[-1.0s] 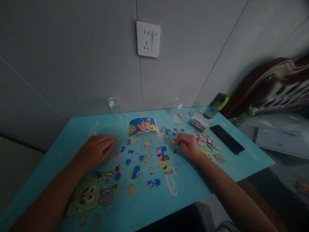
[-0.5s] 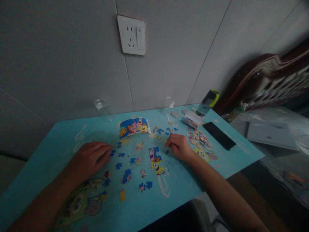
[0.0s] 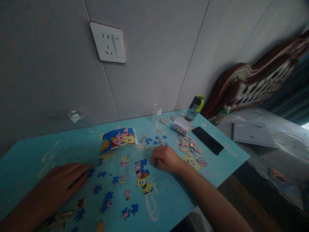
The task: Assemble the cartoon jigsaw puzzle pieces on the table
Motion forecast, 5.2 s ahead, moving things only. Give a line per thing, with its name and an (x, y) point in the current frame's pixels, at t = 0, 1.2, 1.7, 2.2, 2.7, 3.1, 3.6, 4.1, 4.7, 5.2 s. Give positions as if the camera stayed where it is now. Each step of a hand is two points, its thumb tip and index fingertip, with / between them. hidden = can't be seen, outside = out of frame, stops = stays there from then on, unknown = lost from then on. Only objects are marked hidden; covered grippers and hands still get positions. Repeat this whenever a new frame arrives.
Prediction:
small blue jigsaw piece: (157, 138) (157, 138) (157, 138) (157, 138) (157, 138) (157, 138) (157, 142) (155, 146) (148, 162) (149, 159)
left hand: (86, 175)/(93, 167) (89, 176)/(97, 165) (92, 177)/(101, 168) (93, 178)/(102, 169) (93, 181)/(103, 172) (95, 185)/(105, 175) stops
right hand: (160, 159)/(153, 163) (173, 136)/(170, 135) (169, 138)/(166, 136) (166, 139)/(164, 138) (164, 142)/(162, 142) (165, 142)/(162, 141) (160, 144)/(158, 142) (157, 145)/(156, 145) (152, 160)/(149, 162) (153, 156)/(151, 157)

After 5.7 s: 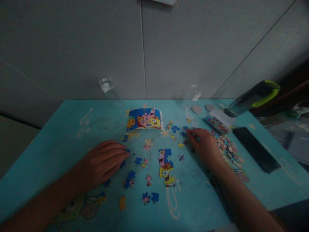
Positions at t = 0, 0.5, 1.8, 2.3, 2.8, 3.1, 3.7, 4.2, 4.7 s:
small blue jigsaw piece: (175, 129) (176, 129) (171, 153) (170, 156) (170, 157) (169, 158) (169, 159) (170, 160) (177, 140)
left hand: (120, 162)/(130, 156) (120, 161)/(131, 156) (119, 162)/(130, 156) (119, 163)/(130, 156) (119, 163)/(130, 156) (119, 163)/(131, 156) (120, 163)/(131, 156) (120, 162)/(131, 156) (105, 145)/(112, 138)
right hand: (190, 134)/(186, 132) (178, 131)/(178, 129) (177, 153)/(173, 151) (175, 155)/(172, 153) (177, 157)/(171, 159) (176, 156)/(171, 159) (176, 158)/(171, 160) (176, 156)/(172, 160) (182, 141)/(180, 138)

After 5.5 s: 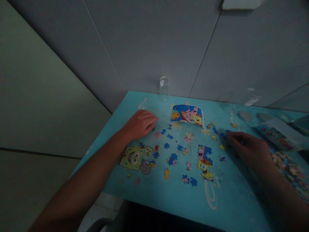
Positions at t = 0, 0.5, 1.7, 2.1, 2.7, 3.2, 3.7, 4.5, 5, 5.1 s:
small blue jigsaw piece: (223, 135) (223, 134) (234, 132) (249, 128) (260, 128) (256, 131) stops
left hand: (155, 123)/(159, 120) (152, 119)/(156, 116) (153, 121)/(158, 118) (153, 124)/(157, 120) (159, 134)/(170, 128) (159, 137)/(170, 130) (160, 136)/(167, 132) stops
right hand: (228, 138)/(228, 136) (228, 137)/(228, 135) (238, 134)/(238, 132) (256, 132)/(253, 129) (268, 132)/(262, 130) (263, 134)/(258, 133) stops

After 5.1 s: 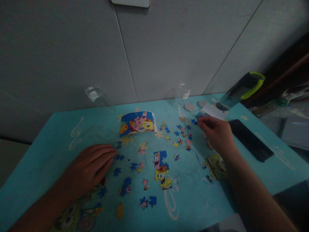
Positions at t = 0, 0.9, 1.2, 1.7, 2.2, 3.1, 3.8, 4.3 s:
small blue jigsaw piece: (194, 121) (194, 125) (190, 128) (188, 129) (188, 129) (180, 127) stops
right hand: (199, 123)/(198, 121) (199, 126)/(196, 124) (195, 129)/(192, 127) (193, 131)/(188, 129) (193, 130)/(190, 127) (186, 133)/(183, 131) (181, 150)/(174, 148) (180, 159)/(175, 158)

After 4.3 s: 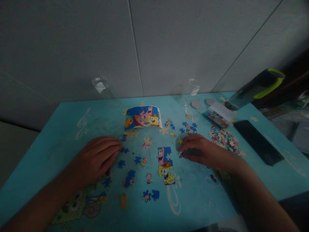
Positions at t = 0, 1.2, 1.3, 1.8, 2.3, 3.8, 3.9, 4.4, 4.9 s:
small blue jigsaw piece: (138, 160) (138, 160) (138, 160) (138, 160) (137, 159) (140, 161) (139, 162) (170, 154) (170, 155)
left hand: (116, 154)/(123, 147) (109, 148)/(116, 142) (114, 150)/(121, 145) (115, 151)/(121, 146) (114, 150)/(118, 145) (119, 154)/(125, 150) (119, 154)/(126, 149) (163, 162)/(167, 157) (163, 165)/(169, 159)
right hand: (184, 156)/(179, 155) (189, 133)/(190, 128) (189, 132)/(189, 128) (140, 162)/(137, 157) (141, 160)/(136, 155) (140, 162)/(134, 162) (140, 162)/(136, 165) (174, 154)/(171, 154) (174, 155)/(171, 157)

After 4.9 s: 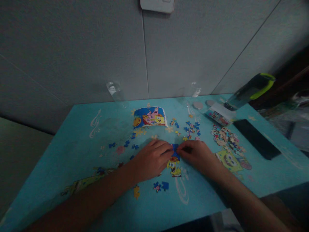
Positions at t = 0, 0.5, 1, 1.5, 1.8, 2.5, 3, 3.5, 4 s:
right hand: (180, 150)/(177, 153) (180, 149)/(177, 150) (180, 148)/(179, 151) (180, 149)/(179, 150) (182, 148)/(180, 149) (181, 150)/(179, 150) (184, 151)/(181, 152) (182, 152)/(174, 150) (180, 163)/(172, 147)

